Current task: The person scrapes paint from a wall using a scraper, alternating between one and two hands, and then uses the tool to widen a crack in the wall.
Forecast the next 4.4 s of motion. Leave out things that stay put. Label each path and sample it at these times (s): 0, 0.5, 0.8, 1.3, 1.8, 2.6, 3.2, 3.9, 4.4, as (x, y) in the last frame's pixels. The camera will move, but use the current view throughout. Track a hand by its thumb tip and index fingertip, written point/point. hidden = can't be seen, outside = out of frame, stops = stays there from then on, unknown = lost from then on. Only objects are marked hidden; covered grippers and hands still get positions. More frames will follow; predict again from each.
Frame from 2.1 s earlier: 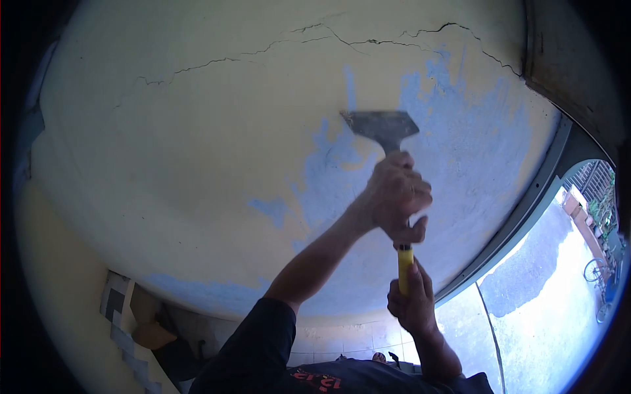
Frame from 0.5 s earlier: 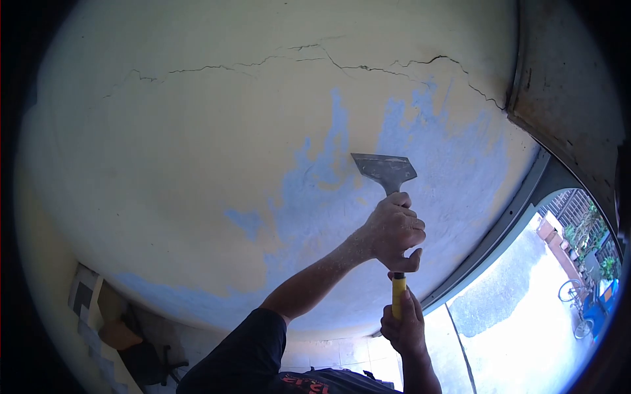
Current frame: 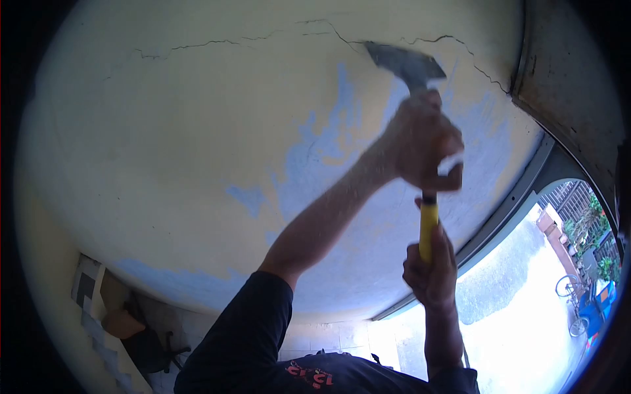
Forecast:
metal paint scraper with yellow and black handle: (425, 143) (411, 187) (432, 137) (416, 209) (437, 169) (438, 160) (438, 147) (417, 183) (415, 218)
left hand: (447, 169)/(432, 159) (429, 210)/(419, 203) (457, 160)/(438, 152) (433, 227)/(423, 219) (459, 191)/(447, 184) (470, 180)/(448, 174) (460, 167)/(445, 162) (443, 204)/(425, 198) (432, 237)/(422, 230)
right hand: (443, 225)/(414, 209) (425, 253)/(405, 240) (449, 216)/(421, 200) (428, 266)/(411, 258) (450, 244)/(426, 230) (455, 236)/(431, 223) (453, 221)/(432, 208) (432, 249)/(413, 241) (427, 277)/(409, 266)

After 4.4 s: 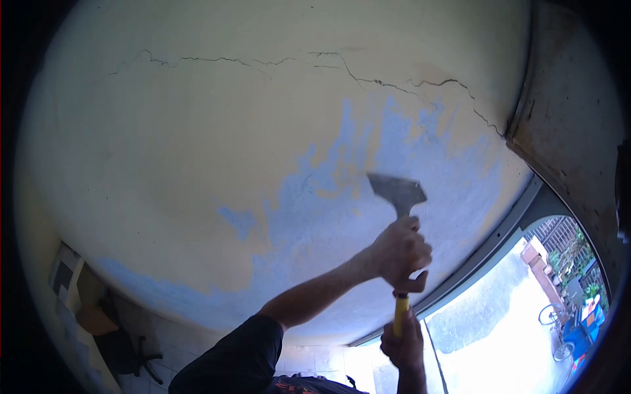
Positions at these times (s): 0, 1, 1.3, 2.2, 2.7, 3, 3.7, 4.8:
metal paint scraper with yellow and black handle: (402, 254) (405, 237) (413, 211) (416, 206) (420, 197) (403, 236) (408, 220) (409, 196)
left hand: (417, 273)/(409, 266) (425, 256)/(413, 249) (438, 230)/(421, 225) (436, 231)/(423, 223) (446, 217)/(426, 212) (426, 254)/(410, 250) (430, 240)/(415, 233) (432, 218)/(416, 211)
right hand: (410, 310)/(393, 298) (414, 297)/(400, 283) (423, 278)/(407, 265) unknown

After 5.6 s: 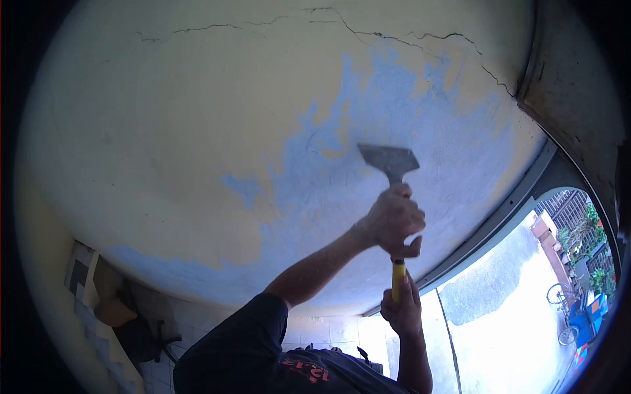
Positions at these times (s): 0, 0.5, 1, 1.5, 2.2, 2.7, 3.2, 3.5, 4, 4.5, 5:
metal paint scraper with yellow and black handle: (397, 221) (404, 224) (398, 229) (402, 218) (388, 204) (387, 234) (387, 209) (403, 180) (371, 229) (373, 224) (375, 181)
left hand: (417, 238)/(405, 230) (422, 243)/(410, 236) (417, 244)/(406, 238) (420, 236)/(407, 229) (406, 223)/(393, 216) (402, 254)/(392, 247) (404, 230)/(393, 221) (424, 206)/(411, 196) (388, 247)/(377, 239) (387, 247)/(378, 239) (393, 205)/(380, 196)
right hand: (407, 276)/(390, 267) (412, 280)/(397, 269) (407, 281)/(393, 271) (410, 274)/(395, 265) (398, 265)/(384, 253) (394, 294)/(380, 280) (395, 268)/(382, 256) (413, 254)/(394, 236) (380, 283)/(367, 275) (381, 285)/(368, 273) (386, 251)/(369, 241)

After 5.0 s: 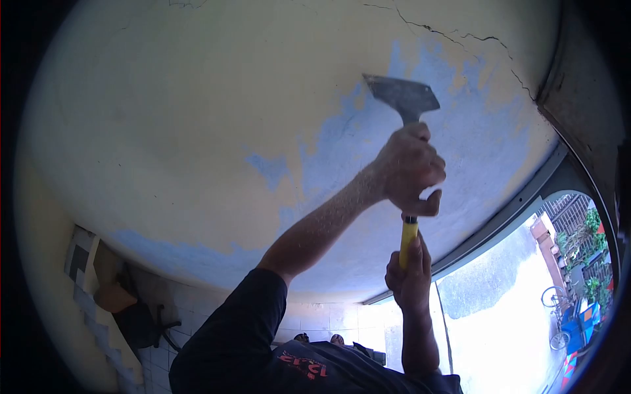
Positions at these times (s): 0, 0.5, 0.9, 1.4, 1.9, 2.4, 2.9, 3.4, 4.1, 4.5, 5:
metal paint scraper with yellow and black handle: (411, 168) (397, 222) (409, 205) (387, 263) (415, 283) (404, 281) (351, 314) (360, 260) (390, 232) (449, 207) (459, 189)
left hand: (428, 193)/(417, 183) (416, 240)/(404, 232) (429, 227)/(415, 216) (404, 290)/(394, 284) (258, 386)/(262, 390) (254, 330)/(254, 331) (232, 341)/(236, 345) (305, 274)/(312, 262) (395, 216)/(391, 234) (468, 223)/(477, 197) (473, 199)/(454, 180)
right hand: (420, 237)/(398, 227) (403, 274)/(389, 266) (416, 262)/(400, 253) (396, 302)/(381, 306) (417, 317)/(408, 315) (400, 316)/(383, 315) (342, 341)/(330, 330) (347, 300)/(325, 291) (379, 275)/(357, 274) (441, 258)/(415, 236) (455, 244)/(430, 224)

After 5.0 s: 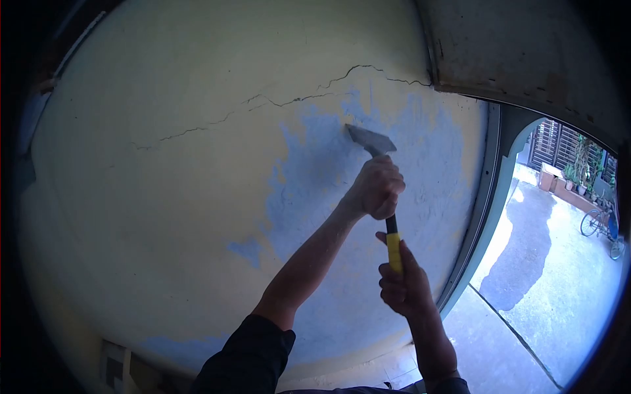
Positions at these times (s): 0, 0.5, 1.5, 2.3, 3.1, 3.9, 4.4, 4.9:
metal paint scraper with yellow and black handle: (388, 199) (392, 196) (399, 189) (392, 203) (397, 165) (409, 140) (354, 359) (386, 316)
left hand: (403, 199)/(385, 194) (406, 190)/(389, 192) (411, 189)/(397, 187) (406, 195)/(390, 199) (413, 156)/(394, 160) (416, 139)/(405, 137) (354, 359)/(356, 357) outside
right hand: (406, 243)/(379, 237) (411, 237)/(383, 234) (424, 230)/(394, 227) (416, 242)/(388, 241) (425, 205)/(392, 206) (439, 186)/(407, 182) (367, 374)/(372, 370) (390, 341)/(387, 339)

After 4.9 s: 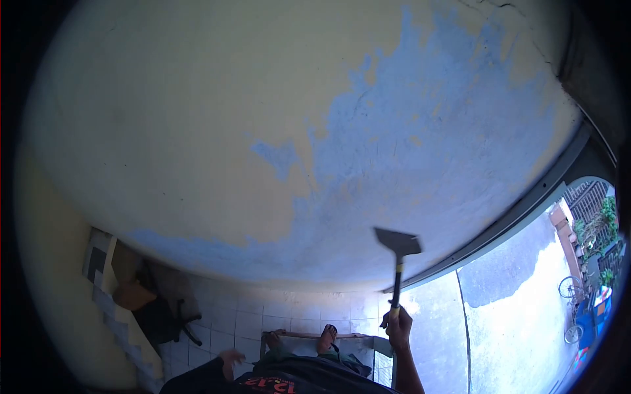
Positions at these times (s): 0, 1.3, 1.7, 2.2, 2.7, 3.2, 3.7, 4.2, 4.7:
metal paint scraper with yellow and black handle: (397, 280) (465, 268) (503, 252) (522, 180) (524, 179) (531, 170) (531, 166) (541, 161) (553, 152)
left hand: (242, 358)/(244, 362) (269, 334)/(273, 337) (298, 329)/(295, 330) (503, 205)/(528, 196) (526, 191)/(521, 172) (541, 189)/(529, 163) (540, 184)/(530, 160) (550, 182)/(537, 157) (560, 172)/(545, 148)
right hand: (392, 311)/(387, 304) (442, 308)/(430, 299) (492, 291)/(483, 276) (523, 233)/(501, 216) (533, 230)/(512, 215) (536, 223)/(515, 207) (538, 219)/(517, 205) (549, 218)/(527, 203) (561, 208)/(540, 200)

